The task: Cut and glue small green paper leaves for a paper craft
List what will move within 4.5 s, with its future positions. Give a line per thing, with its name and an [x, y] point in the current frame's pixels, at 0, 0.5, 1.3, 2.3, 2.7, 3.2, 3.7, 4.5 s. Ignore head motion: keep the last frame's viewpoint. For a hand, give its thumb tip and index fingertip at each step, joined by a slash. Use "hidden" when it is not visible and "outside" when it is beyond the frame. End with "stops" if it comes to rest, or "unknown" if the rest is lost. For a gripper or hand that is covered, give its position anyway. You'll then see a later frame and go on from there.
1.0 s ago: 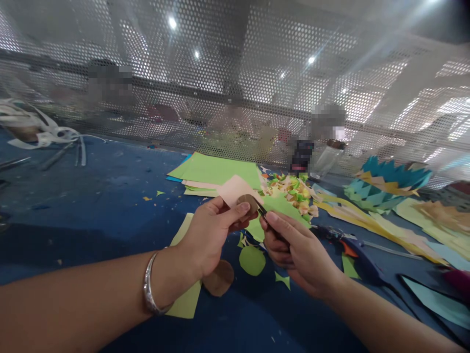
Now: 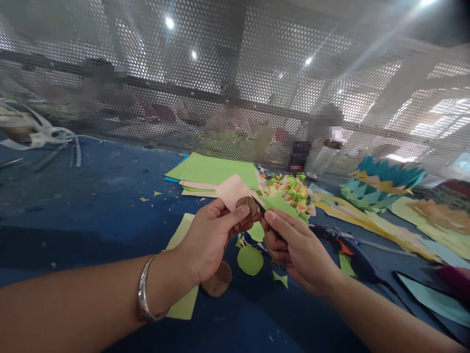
pale pink paper strip: [234, 190] [232, 188] [237, 191] [244, 194] [246, 196] [248, 197] [249, 199] [253, 197]
left hand: [255, 205]/[253, 202] [256, 206]/[254, 203] [253, 205]/[253, 205] [253, 207]/[253, 206] [251, 208]/[252, 208] [252, 210]/[254, 209] [253, 211]/[252, 214] [252, 213]/[252, 214]
right hand: [265, 210]/[270, 231] [266, 209]/[271, 230] [267, 212]/[273, 232] [267, 216]/[279, 236] stops

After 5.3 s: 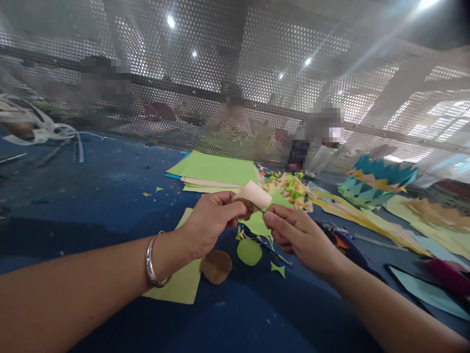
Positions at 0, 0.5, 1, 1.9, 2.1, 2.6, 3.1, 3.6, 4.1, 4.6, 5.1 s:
left hand: [249, 208]/[248, 212] [245, 206]/[246, 210] [259, 221]/[256, 219] [251, 197]/[250, 201] [249, 195]/[251, 197] [259, 205]/[258, 212] [260, 206]/[257, 214] stops
right hand: [265, 213]/[275, 230] [265, 215]/[273, 230] [254, 223]/[259, 223] [268, 205]/[267, 226] [267, 207]/[269, 229] [267, 207]/[274, 231] [267, 207]/[277, 231] [267, 208]/[278, 232] stops

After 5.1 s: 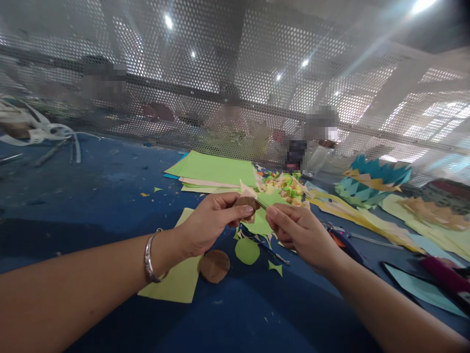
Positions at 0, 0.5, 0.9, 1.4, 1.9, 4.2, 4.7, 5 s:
dark thread snips: [263, 207] [264, 207] [265, 208] [264, 209] [262, 211] [264, 244] stops
pale pink paper strip: [248, 191] [245, 191] [244, 189] [243, 190] [240, 191] [232, 183] stops
right hand: [267, 207]/[278, 231] [268, 208]/[279, 231] [268, 210]/[279, 232] [267, 210]/[279, 232] [267, 213]/[278, 234] [298, 163]/[301, 146] [299, 162]/[300, 146] [301, 162]/[302, 150]

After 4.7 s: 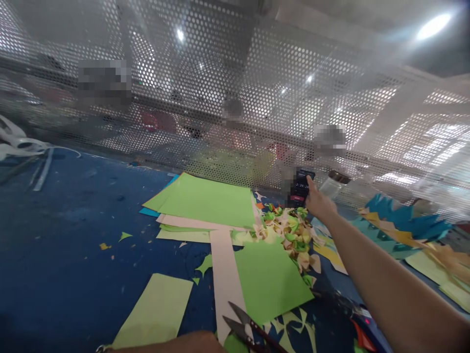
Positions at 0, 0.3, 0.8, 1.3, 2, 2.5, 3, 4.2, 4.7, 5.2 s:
dark thread snips: [256, 335] [256, 335] [256, 335] [256, 335] [267, 337] [275, 309] [272, 288] [266, 324] [267, 333] [266, 314]
small brown cardboard disc: hidden hidden [237, 348] [241, 338] [227, 299] [226, 295] [232, 308] [238, 338] [236, 344] [233, 323]
right hand: [308, 197]/[310, 178] [312, 199]/[312, 184] [262, 310]/[257, 304] [252, 346]/outside outside [283, 325]/[286, 336] [276, 314]/[272, 312] outside outside [270, 349]/outside

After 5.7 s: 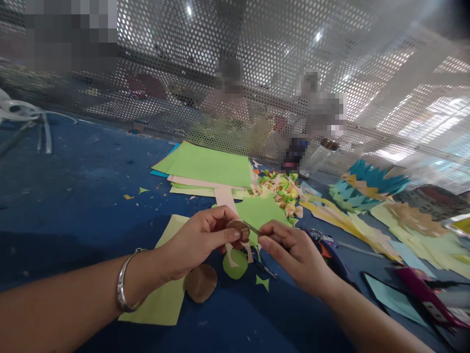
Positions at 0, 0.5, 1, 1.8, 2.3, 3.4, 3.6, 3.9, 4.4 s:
dark thread snips: [257, 232] [257, 233] [263, 228] [269, 238] [267, 242] [260, 263] hidden hidden hidden
small brown cardboard disc: [238, 231] [239, 234] [238, 231] [236, 266] [236, 266] [235, 249] stops
pale pink paper strip: [225, 198] [225, 198] [225, 198] [225, 198] [209, 186] [212, 193] stops
left hand: [246, 232]/[242, 233] [248, 234]/[242, 236] [245, 232]/[242, 228] [233, 255]/[240, 254] [237, 249]/[238, 234] [239, 255]/[239, 248] stops
right hand: [260, 241]/[262, 248] [259, 242]/[261, 248] [264, 233]/[265, 242] [260, 238]/[266, 238] [262, 242]/[272, 244] [252, 264]/[260, 258] [245, 272]/[249, 268] [240, 277]/[248, 262] [244, 272]/[249, 273]

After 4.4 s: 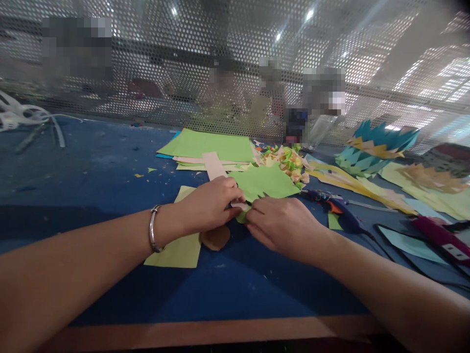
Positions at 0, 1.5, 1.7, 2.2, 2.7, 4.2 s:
green paper circle: [242, 217] [245, 194] [247, 194] [249, 194] [251, 192] [254, 196]
left hand: [244, 208]/[244, 208] [258, 199]/[255, 203] [250, 197]/[259, 202] [258, 203]/[265, 204] [257, 197]/[259, 202] [243, 204]/[237, 205]
right hand: [250, 223]/[256, 225] [258, 208]/[252, 206] [259, 203]/[256, 206] [261, 200]/[264, 205] [262, 197]/[264, 199] [262, 203]/[270, 207]

